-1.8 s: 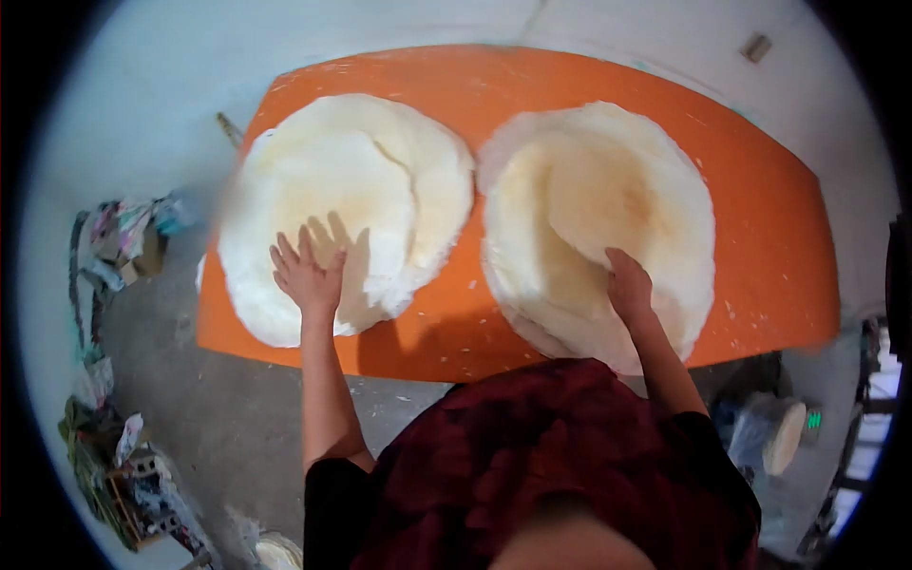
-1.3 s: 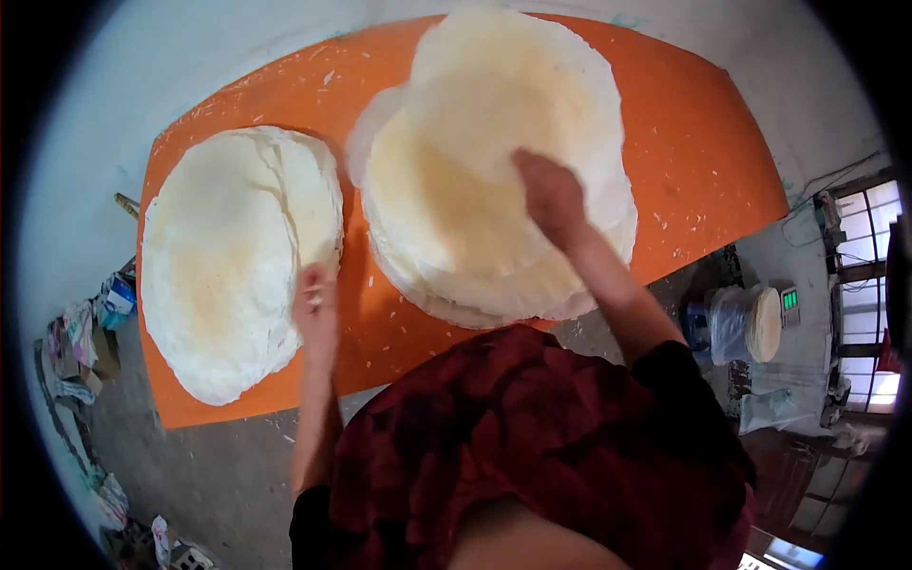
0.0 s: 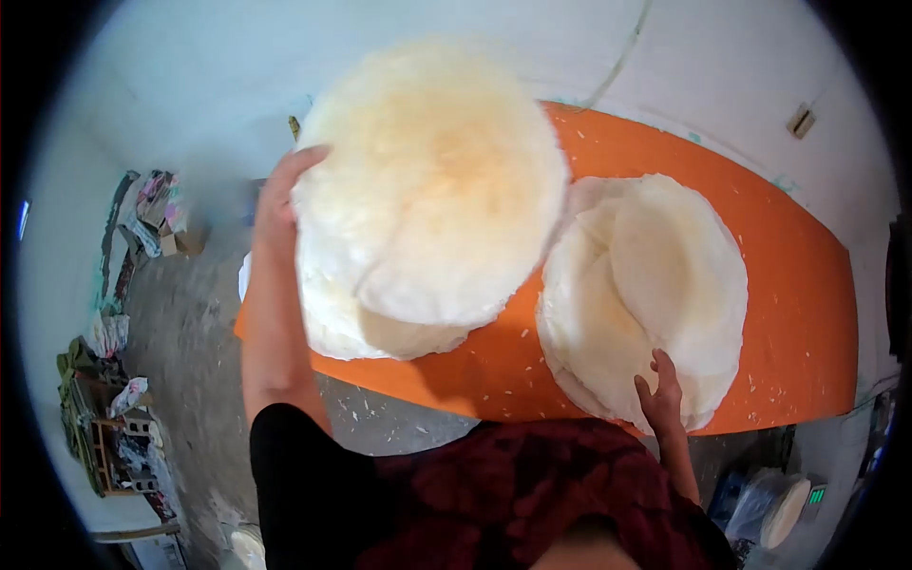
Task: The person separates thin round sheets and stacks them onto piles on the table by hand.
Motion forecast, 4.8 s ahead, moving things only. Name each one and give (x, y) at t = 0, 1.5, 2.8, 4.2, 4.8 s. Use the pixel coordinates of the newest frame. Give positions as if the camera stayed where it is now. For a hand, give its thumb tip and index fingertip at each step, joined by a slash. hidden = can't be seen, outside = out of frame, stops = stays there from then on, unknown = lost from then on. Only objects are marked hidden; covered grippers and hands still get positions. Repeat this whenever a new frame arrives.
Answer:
thin round sheet with brown spot: (435, 178) (463, 237) hidden hidden hidden
thin round pale sheet: (667, 268) (699, 247) (406, 193) stops
thin round cream sheet: hidden hidden (649, 308) (704, 266) (706, 269)
left hand: (322, 173)/(330, 149) (643, 337)/(647, 341) (353, 234)/(305, 224) (635, 297)/(637, 300) (673, 264)/(669, 267)
right hand: (640, 382)/(658, 352) (712, 305)/(713, 299) (615, 359)/(631, 335) (687, 312)/(687, 299) (688, 323)/(696, 304)

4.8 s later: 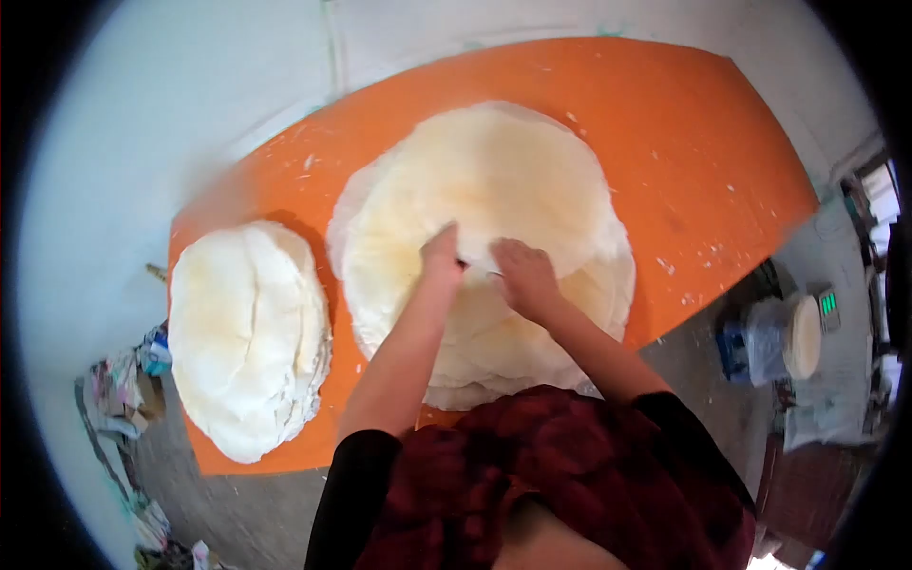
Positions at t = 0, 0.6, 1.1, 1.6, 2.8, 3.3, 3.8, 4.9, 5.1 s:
thin round cream sheet: (506, 192) (199, 338) (217, 358) (217, 358) (217, 358) (217, 358) (217, 358) hidden hidden
thin round sheet with golden center: hidden hidden (386, 258) (425, 254) (513, 171) (537, 198) (542, 202) (244, 303) (242, 305)
left hand: (456, 216)/(458, 219) (141, 356)/(146, 330) (205, 383)/(182, 381) (235, 360)/(212, 352) (448, 310)/(461, 308) (482, 248)/(482, 259) (485, 239)/(483, 248) (202, 372)/(209, 366) (205, 378)/(210, 374)
right hand: (505, 273)/(501, 247) (502, 318)/(504, 289) (439, 340)/(439, 305) (449, 342)/(440, 309) (546, 223)/(539, 217) (576, 269)/(569, 262) (579, 279)/(576, 271) (481, 339)/(483, 313) (472, 349)/(479, 302)

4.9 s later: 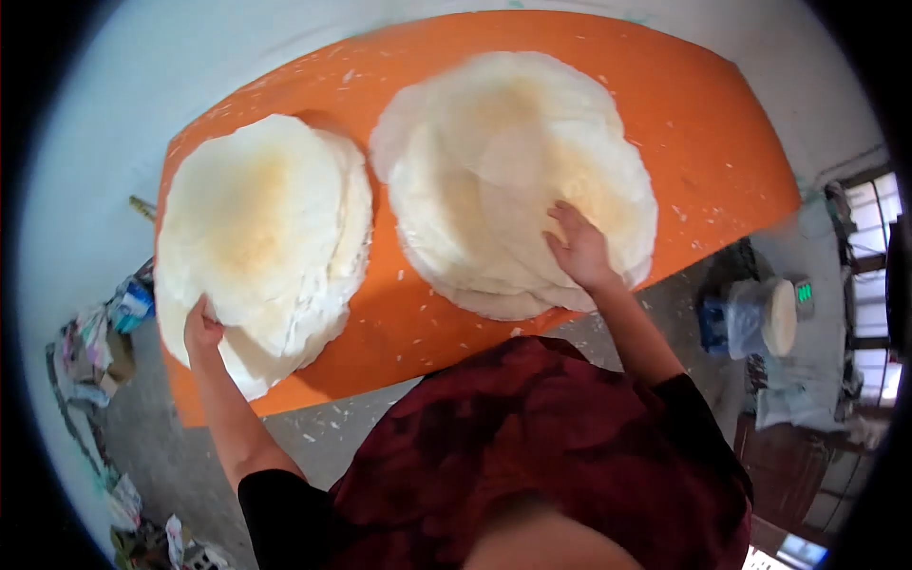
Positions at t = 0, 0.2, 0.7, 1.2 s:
thin round translucent sheet: (549, 192) (549, 192) (560, 189) (557, 114)
left hand: (198, 290)/(206, 284) (201, 297)/(206, 294) (405, 244)/(412, 246) (489, 173)/(486, 177)
right hand: (552, 237)/(556, 211) (531, 255)/(542, 208) (567, 270)/(553, 239) (661, 140)/(655, 117)

